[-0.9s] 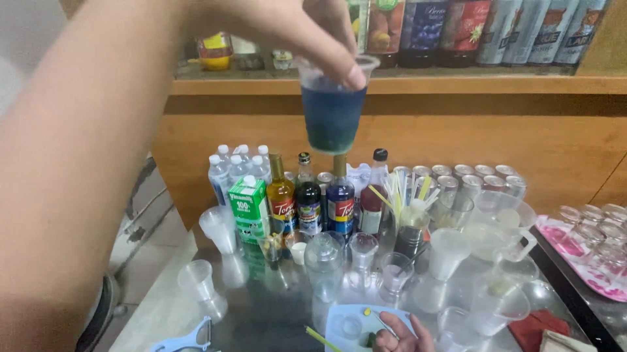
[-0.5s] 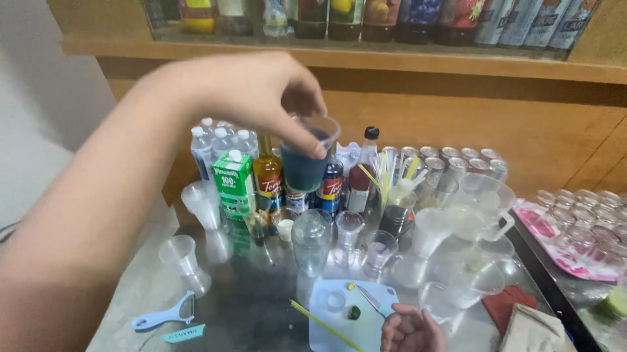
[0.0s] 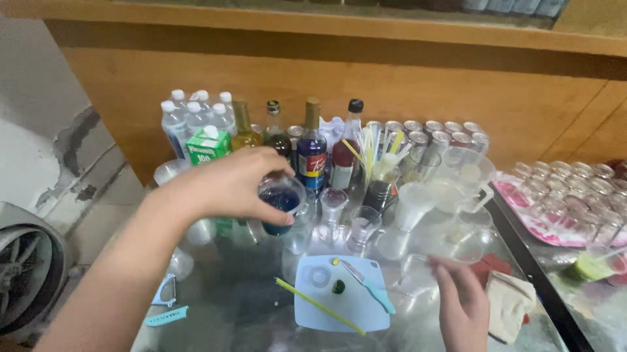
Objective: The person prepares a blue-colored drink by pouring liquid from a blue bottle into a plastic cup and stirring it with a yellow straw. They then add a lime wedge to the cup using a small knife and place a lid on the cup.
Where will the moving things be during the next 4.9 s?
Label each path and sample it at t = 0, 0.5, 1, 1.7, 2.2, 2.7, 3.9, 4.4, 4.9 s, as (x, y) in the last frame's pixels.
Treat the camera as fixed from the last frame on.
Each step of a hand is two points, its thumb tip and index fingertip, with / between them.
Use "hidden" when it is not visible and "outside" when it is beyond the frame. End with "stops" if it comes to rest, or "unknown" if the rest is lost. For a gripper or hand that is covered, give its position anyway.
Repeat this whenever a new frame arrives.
clear plastic cup of blue drink: (279, 205) (281, 246) (271, 224) (277, 223) (280, 224) (285, 228) stops
small knife with light blue handle: (368, 286) (365, 286) (375, 298) (357, 203) (292, 196) (276, 215) (278, 234) (279, 228) (276, 226)
left hand: (291, 225)/(290, 180) (291, 264)/(293, 220) (281, 241)/(284, 201) (284, 239)/(291, 194) (289, 243)/(294, 196) (295, 247)/(300, 202) (300, 250)/(301, 208) (301, 249)/(299, 207) (300, 248)/(301, 202)
right hand: (440, 269)/(427, 261) (379, 320)/(377, 290) (381, 312)/(388, 303) (420, 189)/(413, 186) (335, 158)/(332, 158) (300, 181)/(307, 188) (297, 214)/(297, 214) (300, 199)/(301, 205) (300, 191)/(301, 201)

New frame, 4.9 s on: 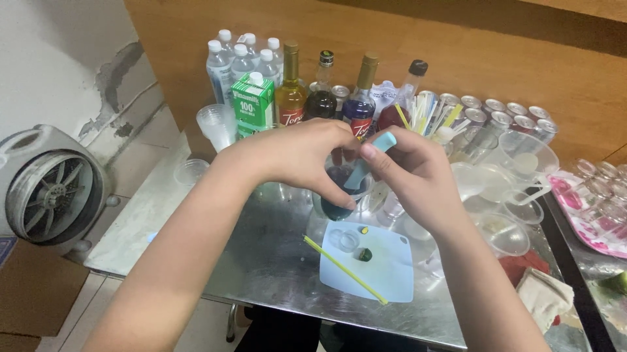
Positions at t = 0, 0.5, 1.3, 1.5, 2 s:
small knife with light blue handle: (357, 176) (358, 176) (397, 155) (389, 156) (369, 163)
right hand: (364, 148)/(362, 159) (370, 149)/(367, 157) (421, 129)/(413, 134) (406, 131)/(399, 138) (382, 139)/(377, 146)

